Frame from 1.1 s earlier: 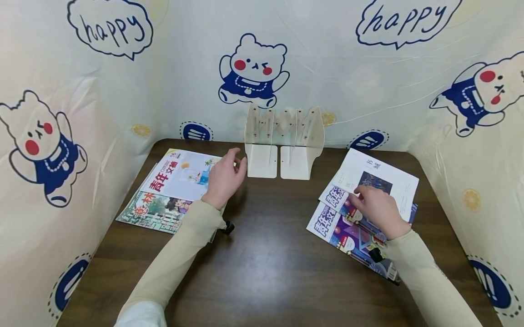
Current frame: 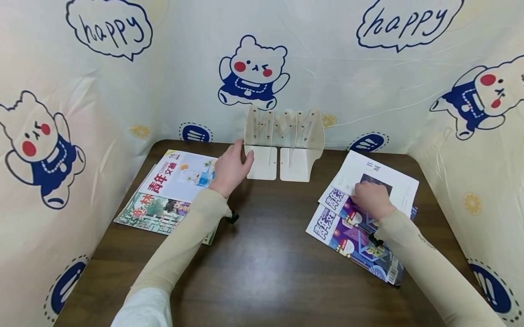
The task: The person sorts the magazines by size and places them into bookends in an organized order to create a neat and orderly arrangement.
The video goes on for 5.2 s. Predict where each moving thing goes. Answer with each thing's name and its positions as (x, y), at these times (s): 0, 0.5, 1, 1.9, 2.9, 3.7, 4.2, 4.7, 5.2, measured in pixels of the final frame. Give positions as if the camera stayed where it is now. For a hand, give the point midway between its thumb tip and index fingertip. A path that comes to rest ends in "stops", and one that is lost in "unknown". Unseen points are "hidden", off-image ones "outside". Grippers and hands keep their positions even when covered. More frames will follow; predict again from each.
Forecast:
white magazine with a dark square picture: (377, 185) (377, 185) (378, 186) (379, 187) (380, 188) (382, 187) (387, 178) (393, 171) (390, 176)
right hand: (348, 197) (346, 196) (344, 196) (343, 195) (341, 185) (344, 178) (364, 172) (381, 169) (391, 162)

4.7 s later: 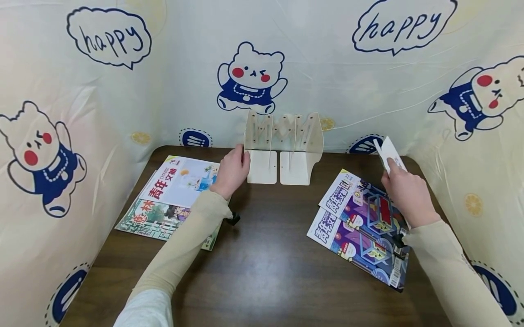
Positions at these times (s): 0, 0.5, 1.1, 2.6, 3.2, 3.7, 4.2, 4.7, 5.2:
white magazine with a dark square picture: (392, 173) (389, 178) (369, 182) (328, 170) (315, 158) (311, 152) (306, 146) (304, 143) (303, 142)
right hand: (380, 171) (389, 164) (374, 172) (331, 164) (313, 151) (308, 143) (302, 135) (300, 133) (298, 133)

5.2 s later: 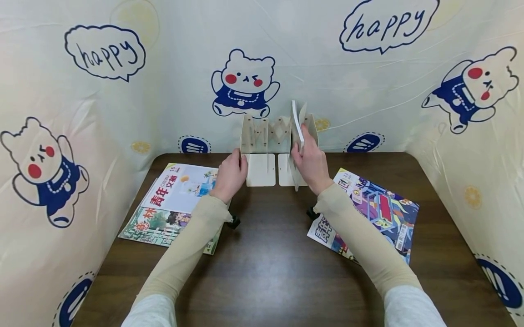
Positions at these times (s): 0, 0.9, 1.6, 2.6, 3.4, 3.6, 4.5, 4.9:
right hand: (292, 134) (289, 149) (290, 152) (289, 151) (288, 154) (287, 155) (299, 171) (310, 185)

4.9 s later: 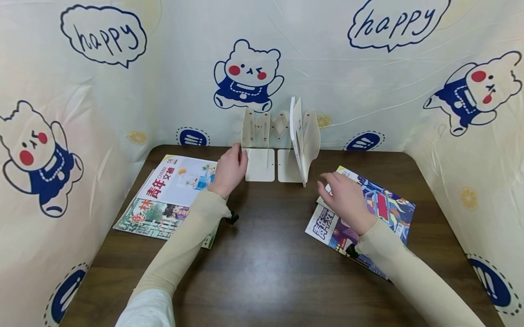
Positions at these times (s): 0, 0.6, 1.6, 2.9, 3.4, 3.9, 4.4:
purple comic magazine with a mustard-yellow back cover: (371, 202) (371, 202) (371, 202) (368, 203) (369, 202) (369, 194) (366, 187)
right hand: (312, 182) (327, 207) (331, 216) (328, 205) (329, 202) (342, 184) (360, 176)

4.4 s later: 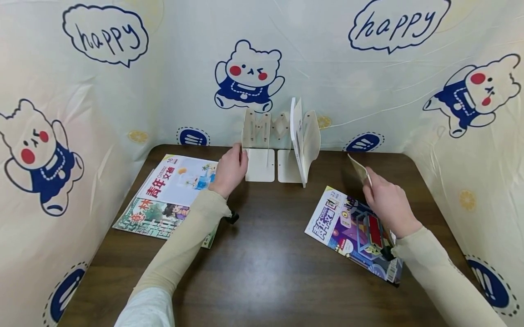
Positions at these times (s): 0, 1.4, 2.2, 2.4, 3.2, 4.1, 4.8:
purple comic magazine with a mustard-yellow back cover: (366, 188) (370, 185) (350, 188) (342, 190) (308, 187) (287, 162) (278, 149)
right hand: (359, 177) (386, 169) (367, 182) (358, 183) (314, 182) (284, 152) (271, 138)

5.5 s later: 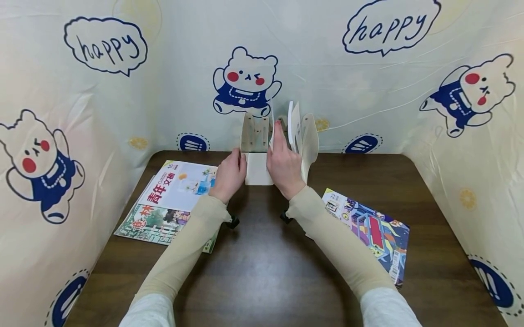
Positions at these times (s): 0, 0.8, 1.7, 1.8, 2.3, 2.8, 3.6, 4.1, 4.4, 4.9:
right hand: (265, 135) (256, 134) (257, 149) (258, 150) (261, 151) (262, 149) (261, 160) (272, 174) (283, 184) (305, 199)

